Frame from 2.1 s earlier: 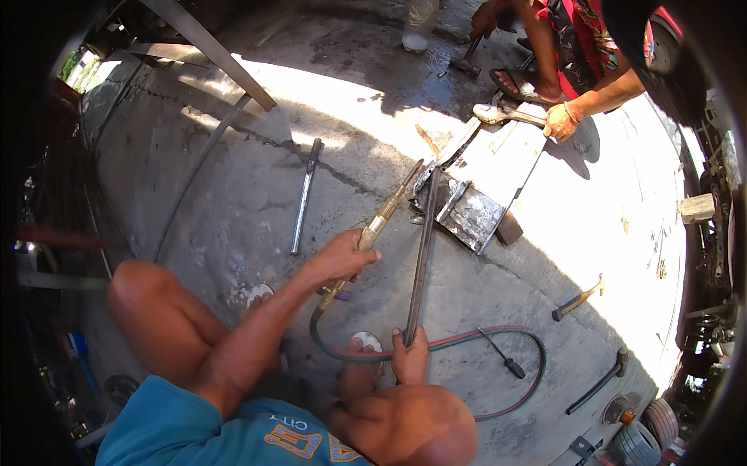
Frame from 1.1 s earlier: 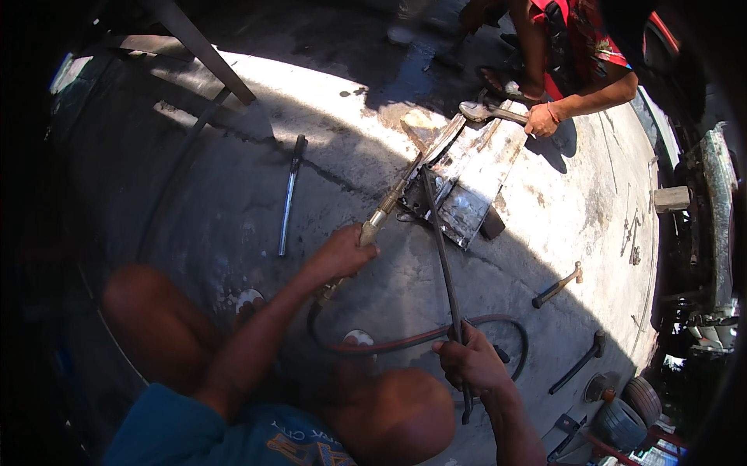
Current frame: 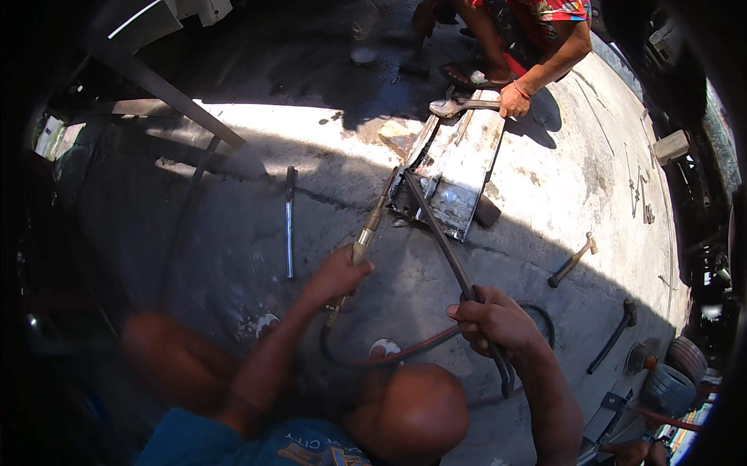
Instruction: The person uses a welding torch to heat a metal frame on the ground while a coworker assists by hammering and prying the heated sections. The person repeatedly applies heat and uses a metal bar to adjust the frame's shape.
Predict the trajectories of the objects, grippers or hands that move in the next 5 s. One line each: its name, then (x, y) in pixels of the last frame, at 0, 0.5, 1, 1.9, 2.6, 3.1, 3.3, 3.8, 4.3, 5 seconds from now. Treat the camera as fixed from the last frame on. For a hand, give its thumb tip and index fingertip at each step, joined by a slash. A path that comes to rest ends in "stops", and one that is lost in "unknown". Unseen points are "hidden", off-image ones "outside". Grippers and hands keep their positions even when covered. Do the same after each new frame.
brass welding torch: (363, 241) (349, 236) (358, 234) (351, 224) (380, 251) (431, 249) (455, 229) (458, 166) (442, 150) (452, 156)
long dark flat pry bar: (455, 268) (439, 321) (464, 303) (428, 282) stops
left hand: (371, 266)/(360, 266) (361, 261)/(349, 261) (373, 259)/(359, 260) (372, 251)/(353, 257) (404, 270)/(378, 277) (436, 304)/(403, 307) (441, 385)/(432, 367) (452, 381)/(439, 358) (432, 312)/(417, 291) (516, 245)/(477, 245)
right hand: (450, 310)/(466, 315) (460, 383)/(467, 372) (494, 328)/(497, 323) (323, 356)/(323, 295) (379, 356)/(388, 301) (424, 346)/(438, 300) (457, 336)/(478, 285) (477, 274)/(499, 215) (456, 244)/(473, 233) (465, 261)/(478, 247)

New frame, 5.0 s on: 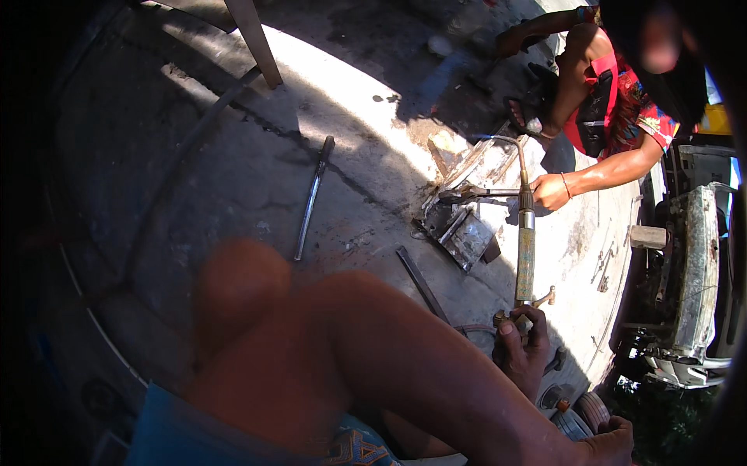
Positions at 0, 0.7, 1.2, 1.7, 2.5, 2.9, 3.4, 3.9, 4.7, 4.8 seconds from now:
brass welding torch: (526, 233) (517, 222) (494, 235) (481, 237) (474, 237) (476, 236) stops
left hand: (572, 356)/(548, 343) (540, 245)/(509, 266) (515, 242)/(494, 261) (500, 243)/(486, 265) (489, 242)/(475, 265) (492, 244)/(474, 266) stops
right hand: (505, 323)/(514, 313) (496, 319)/(508, 312) (479, 326)/(494, 316) (471, 319)/(484, 312) (465, 312)/(476, 305) (466, 312)/(475, 306) stops

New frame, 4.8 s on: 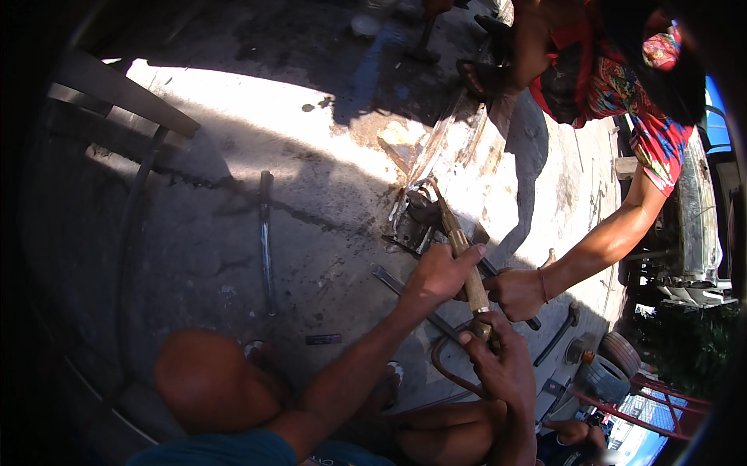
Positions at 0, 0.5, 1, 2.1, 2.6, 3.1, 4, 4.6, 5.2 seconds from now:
brass welding torch: (459, 241) (459, 242) (458, 243) (458, 243) (460, 247) (457, 244) (457, 243) (456, 241) (496, 265)
left hand: (481, 247)/(464, 277) (482, 246)/(464, 276) (482, 247)/(466, 277) (480, 246)/(466, 277) (484, 253)/(472, 279) (482, 250)/(469, 277) (481, 247)/(467, 276) (476, 245)/(465, 273) (520, 277)/(499, 307)
right hand: (466, 338)/(474, 326) (467, 337)/(476, 324) (468, 337)/(476, 325) (468, 337)/(475, 327) (470, 341)/(478, 329) (468, 339)/(475, 327) (466, 337)/(474, 326) (462, 336)/(470, 324) (502, 357)/(507, 344)

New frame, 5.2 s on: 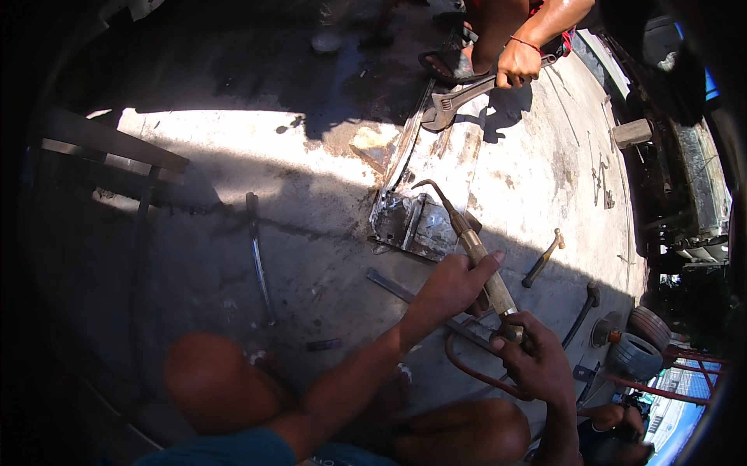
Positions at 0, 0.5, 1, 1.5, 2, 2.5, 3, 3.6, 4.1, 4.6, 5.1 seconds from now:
brass welding torch: (474, 246) (473, 270) (438, 267) (431, 266) (473, 276) (491, 272) (440, 275) (479, 289) (506, 284) (464, 289) (460, 302)
purple lighter: (324, 345) (324, 345) (324, 345) (324, 345) (324, 345) (328, 329) (333, 311) (253, 304) (259, 300) (292, 294) (312, 279)
left hand: (500, 254)/(487, 291) (494, 311)/(471, 326) (447, 289)/(435, 290) (441, 287)/(428, 288) (427, 340)/(407, 341) (311, 352)/(310, 344) (335, 328)/(323, 320) (241, 317)/(236, 306) (255, 316)/(250, 303) (282, 307)/(281, 300) (302, 290)/(302, 281)
right hand: (493, 344)/(500, 330) (471, 356)/(473, 342) (440, 340)/(442, 328) (435, 336)/(437, 326) (486, 344)/(474, 338) (483, 360)/(487, 326) (438, 363)/(436, 334) (462, 368)/(458, 357) (479, 383)/(483, 365) (448, 422)/(464, 389) (448, 438)/(461, 412)

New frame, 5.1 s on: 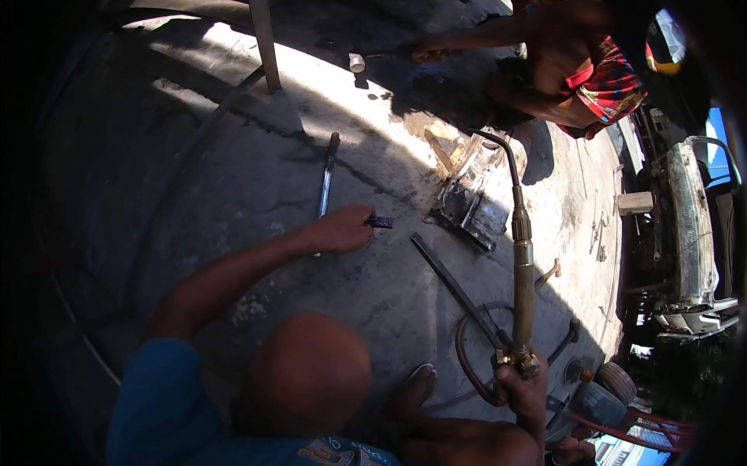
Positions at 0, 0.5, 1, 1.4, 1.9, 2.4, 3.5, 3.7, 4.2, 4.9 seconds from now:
brass welding torch: (522, 245) (521, 258) (538, 268) (529, 271) (470, 268) (454, 266) (531, 274) (535, 274) (505, 272) (473, 277)
purple lighter: (379, 221) (342, 213) (380, 184) (409, 163) (373, 190) (368, 170) (410, 246) (519, 305) (473, 320) (457, 335)
left hand: (367, 228)/(364, 223) (339, 207)/(346, 197) (570, 31)/(631, 20) (402, 172)/(388, 165) (364, 200)/(352, 194) (362, 180)/(348, 168) (390, 291)/(354, 283) (496, 319)/(467, 305) (472, 328)/(443, 330) (456, 337)/(453, 326)
right hand: (499, 369)/(503, 353) (496, 359)/(498, 342) (509, 360)/(509, 342) (503, 358)/(501, 348) (457, 353)/(458, 329) (446, 351)/(447, 338) (493, 330)/(500, 320) (493, 331)/(503, 322) (477, 336)/(482, 324) (464, 332)/(457, 331)

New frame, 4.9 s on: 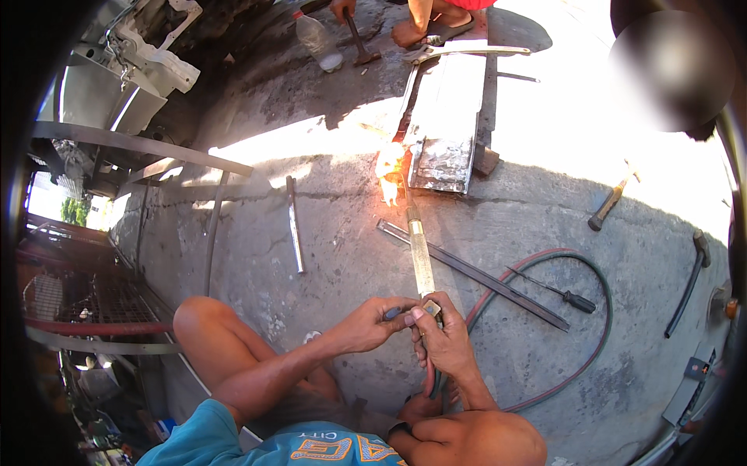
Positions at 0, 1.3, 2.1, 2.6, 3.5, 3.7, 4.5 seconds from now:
purple lighter: (392, 313) (392, 318) (387, 295) (379, 283) (380, 283) (381, 282) (378, 238)
left hand: (417, 318)/(427, 305) (411, 326)/(426, 313) (406, 308)/(414, 286) (401, 294)/(407, 274) (401, 295)/(409, 277) (402, 294)/(409, 276) (394, 247)/(388, 264)

